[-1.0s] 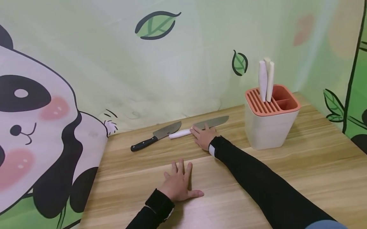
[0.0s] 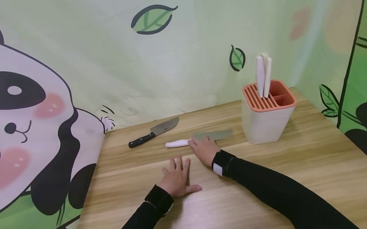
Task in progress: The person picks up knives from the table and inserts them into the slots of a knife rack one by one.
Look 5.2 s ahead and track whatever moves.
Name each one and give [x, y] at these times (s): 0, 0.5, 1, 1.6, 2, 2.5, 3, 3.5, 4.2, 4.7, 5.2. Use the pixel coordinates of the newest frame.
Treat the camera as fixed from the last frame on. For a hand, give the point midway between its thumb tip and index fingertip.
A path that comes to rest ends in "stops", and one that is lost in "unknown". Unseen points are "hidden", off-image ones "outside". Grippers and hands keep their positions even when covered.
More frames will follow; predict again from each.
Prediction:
white-handled knife with steel blade: [198, 139] [203, 150] [205, 150] [205, 150] [205, 149] [204, 139] [205, 134] [208, 138] [217, 142] [222, 136] [243, 116]
right hand: [188, 144] [193, 151] [189, 147] [190, 146] [191, 145] [193, 134] [196, 128] [202, 135] [208, 134] [215, 126] [241, 84]

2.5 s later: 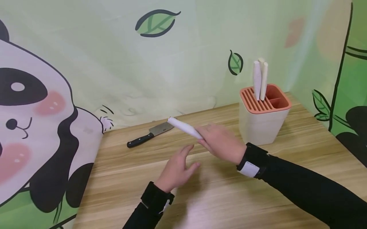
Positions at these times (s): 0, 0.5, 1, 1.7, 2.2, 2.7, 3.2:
white-handled knife with steel blade: [204, 139] [205, 133] [208, 137] [217, 141] [221, 134] [242, 115] [263, 65]
left hand: [194, 150] [203, 135] [205, 139] [211, 145] [211, 143] [213, 137] [231, 125]
right hand: [193, 133] [196, 128] [201, 135] [207, 134] [214, 126] [240, 86] [261, 27]

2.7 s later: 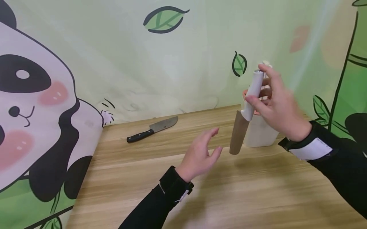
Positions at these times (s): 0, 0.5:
white-handled knife with steel blade: [246, 114] [270, 66]
left hand: [216, 136] [234, 125]
right hand: [245, 86] [270, 29]

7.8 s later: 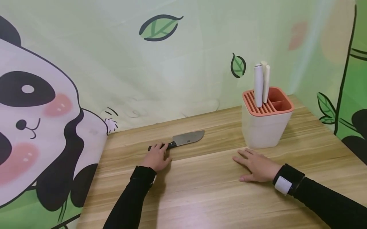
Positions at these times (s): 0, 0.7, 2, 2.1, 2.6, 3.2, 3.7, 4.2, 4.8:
black-handled knife: [176, 142] [195, 151] [195, 151] [195, 151] [194, 150] [190, 143] [204, 126] [206, 132] [207, 142]
left hand: [169, 147] [184, 155] [188, 174] [189, 174] [189, 174] [187, 173] [188, 155] [192, 152] [203, 142]
right hand: [230, 164] [230, 164] [181, 152] [181, 152] [181, 151] [175, 140] [193, 115] [198, 124] [200, 139]

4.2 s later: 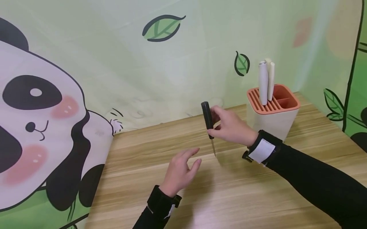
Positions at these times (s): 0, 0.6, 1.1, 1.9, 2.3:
black-handled knife: [210, 132] [212, 141] [216, 143] [231, 118] [252, 73]
left hand: [197, 151] [207, 141] [213, 143] [208, 137] [225, 131]
right hand: [202, 123] [205, 138] [207, 138] [222, 100] [245, 44]

